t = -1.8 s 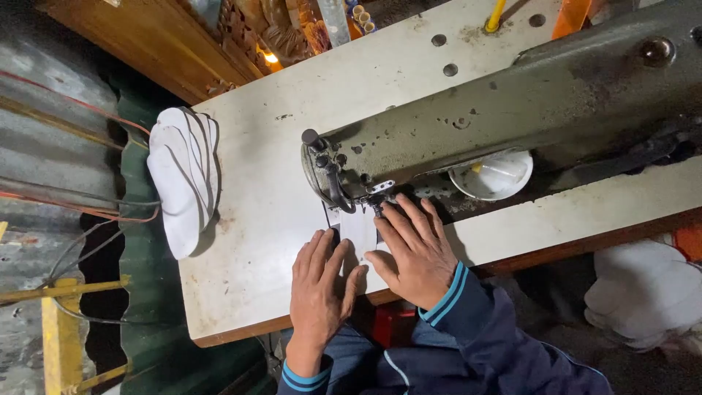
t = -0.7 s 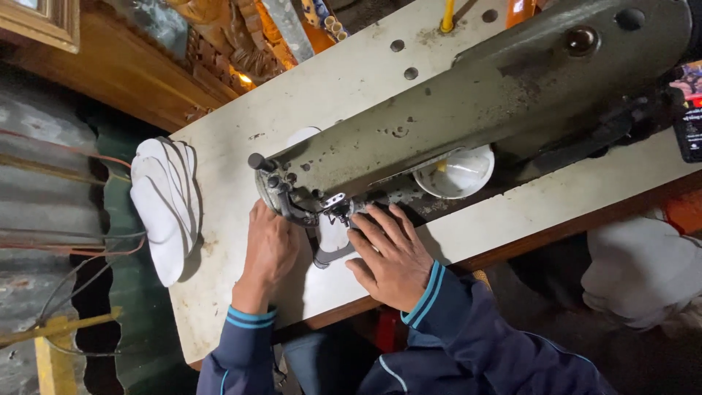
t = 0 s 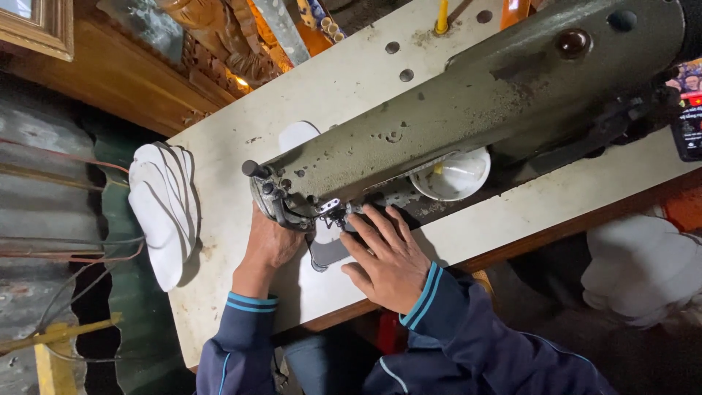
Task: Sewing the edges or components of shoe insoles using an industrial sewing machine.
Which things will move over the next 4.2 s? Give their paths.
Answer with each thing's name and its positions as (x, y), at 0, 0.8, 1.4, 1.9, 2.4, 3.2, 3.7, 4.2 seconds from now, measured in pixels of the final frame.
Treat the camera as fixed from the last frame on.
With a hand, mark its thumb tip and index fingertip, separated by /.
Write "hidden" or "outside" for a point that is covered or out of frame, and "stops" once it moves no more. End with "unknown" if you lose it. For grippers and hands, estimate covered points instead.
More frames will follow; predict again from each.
white shoe insole: (311, 184) (284, 200) (274, 230) (295, 257) (328, 277) (334, 265) (329, 256) (325, 248)
left hand: (295, 211)/(293, 192) (293, 224)/(286, 198) (289, 244)/(280, 225) (303, 284)/(282, 264) (340, 320)/(324, 294) (360, 329)/(336, 289) (347, 320)/(327, 284) (340, 309)/(323, 278)
right hand: (344, 269)/(343, 237) (340, 271)/(339, 233) (341, 271)/(338, 235) (341, 269)/(336, 232) (341, 266)/(336, 233) (359, 257)/(341, 236) stops

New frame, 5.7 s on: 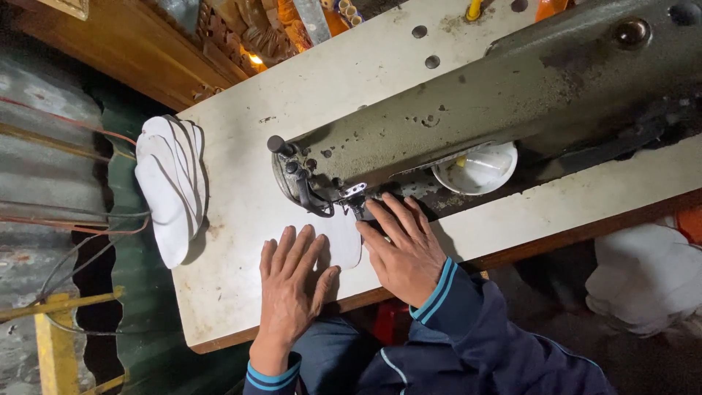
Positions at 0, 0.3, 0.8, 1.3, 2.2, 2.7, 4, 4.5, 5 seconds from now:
white shoe insole: (332, 214) (333, 209) (331, 196) (331, 185) (323, 174) (313, 175) (291, 200) (291, 218) (300, 227)
left hand: (333, 271)/(322, 238) (328, 264)/(319, 232) (326, 256)/(316, 223) (326, 249)/(315, 219) (327, 235)/(316, 208) (329, 235)/(316, 210) (330, 245)/(315, 221) (326, 251)/(317, 231) (331, 262)/(314, 234)
right hand: (369, 245)/(359, 224) (370, 246)/(358, 226) (369, 246)/(357, 226) (362, 249)/(356, 225) (353, 258)/(352, 222) stops

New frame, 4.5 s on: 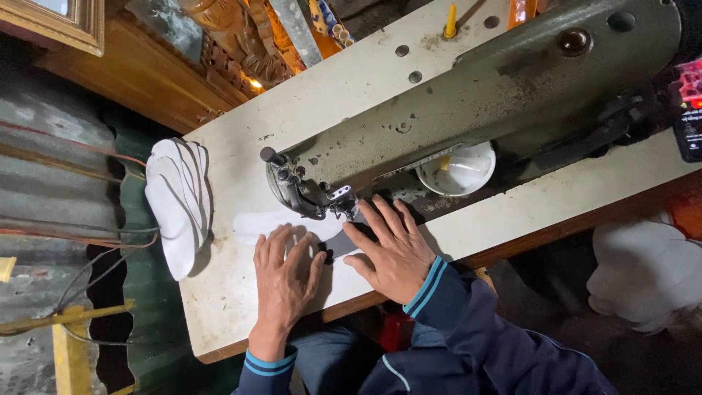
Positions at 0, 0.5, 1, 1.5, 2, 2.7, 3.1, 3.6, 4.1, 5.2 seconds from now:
white shoe insole: (287, 225) (296, 233) (305, 239) (303, 246) (308, 257) (312, 257) (320, 258) (326, 257) (322, 251) (315, 225)
left hand: (321, 255)/(312, 236) (326, 265)/(309, 239) (311, 270)/(288, 243) (295, 283)/(271, 263) (304, 309)/(294, 293) (330, 327)/(310, 292) (337, 335)/(315, 294) (336, 333)/(324, 300) (334, 320)/(318, 291) (338, 284)/(320, 256)
right hand: (347, 262)/(345, 224) (347, 261)/(345, 225) (347, 259)/(345, 223) (345, 261)/(341, 225) (342, 259)/(339, 225) (341, 258)/(340, 228) (348, 262)/(346, 231) (353, 261)/(350, 232) (352, 260)/(348, 231) (348, 247)/(341, 225)

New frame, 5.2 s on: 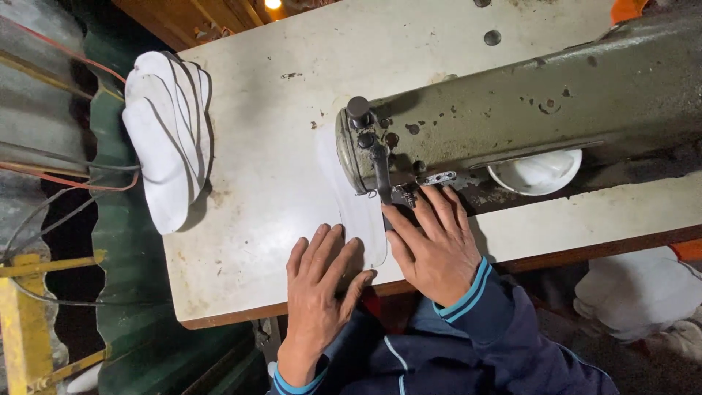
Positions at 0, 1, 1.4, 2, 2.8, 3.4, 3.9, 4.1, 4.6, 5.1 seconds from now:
white shoe insole: (354, 202) (352, 188) (353, 185) (357, 169) (345, 153) (347, 141) (332, 158) (328, 165) (316, 195) (338, 220)
left hand: (371, 274)/(357, 241) (366, 259)/(358, 231) (368, 251)/(359, 225) (363, 238)/(358, 212) (365, 220)/(353, 192) (350, 206)/(334, 199) (340, 205)/(331, 176) (338, 211)/(328, 184) (347, 231)/(332, 196) (357, 260)/(346, 230)
right hand: (391, 234)/(385, 206) (393, 238)/(388, 208) (393, 240)/(389, 207) (455, 321)/(452, 287) (601, 281)/(622, 261) outside outside outside (465, 254)/(459, 226) (438, 241)/(431, 219)

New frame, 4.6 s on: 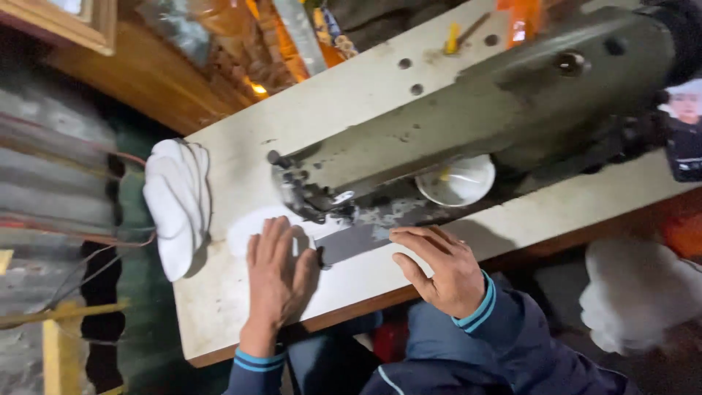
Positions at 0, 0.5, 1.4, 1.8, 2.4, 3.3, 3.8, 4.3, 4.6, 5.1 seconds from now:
white shoe insole: (283, 228) (303, 246) (344, 263) (348, 258) (340, 245) (337, 230) (338, 223) (336, 216) (333, 209) (331, 193)
left hand: (310, 254)/(299, 228) (321, 278)/(311, 254) (374, 323)/(353, 290) (381, 315)/(365, 286) (376, 301)/(360, 271) (363, 286)/(356, 261) (349, 282)/(345, 257) (335, 275)/(336, 250) (333, 267)/(330, 241) (334, 254)/(324, 224)
right hand: (398, 259)/(392, 236) (379, 252)/(373, 235) (378, 251)/(373, 237) (378, 251)/(373, 237) (379, 250)/(374, 237) (381, 253)/(376, 237) (373, 267)/(368, 247) (369, 286)/(362, 253) (369, 287)/(364, 253) (354, 279)/(355, 242)

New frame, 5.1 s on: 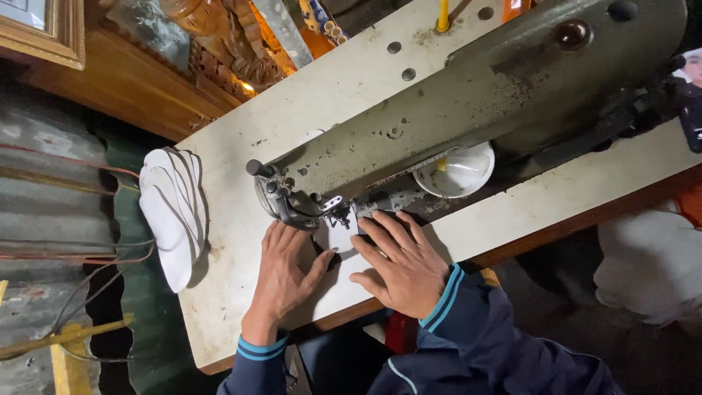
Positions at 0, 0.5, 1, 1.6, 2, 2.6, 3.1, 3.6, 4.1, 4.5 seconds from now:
white shoe insole: (325, 191) (319, 185) (306, 187) (294, 227) (307, 252) (323, 266) (330, 264) (335, 259) (341, 252) (346, 245)
left hand: (332, 254)/(320, 223) (310, 210)/(312, 188) (310, 208)/(298, 179) (304, 244)/(289, 228) (309, 277)/(296, 259) (329, 302)/(317, 289) (344, 321)/(329, 300) (356, 318)/(341, 295) (360, 317)/(345, 289) (363, 308)/(348, 287)
right hand: (354, 280)/(352, 241) (349, 277)/(346, 235) (347, 279)/(346, 229) (348, 278)/(348, 235) (347, 281)/(346, 233) (346, 280)/(346, 234) (347, 279)/(347, 234) (347, 277)/(346, 235) (350, 277)/(353, 239) (397, 310)/(390, 271)

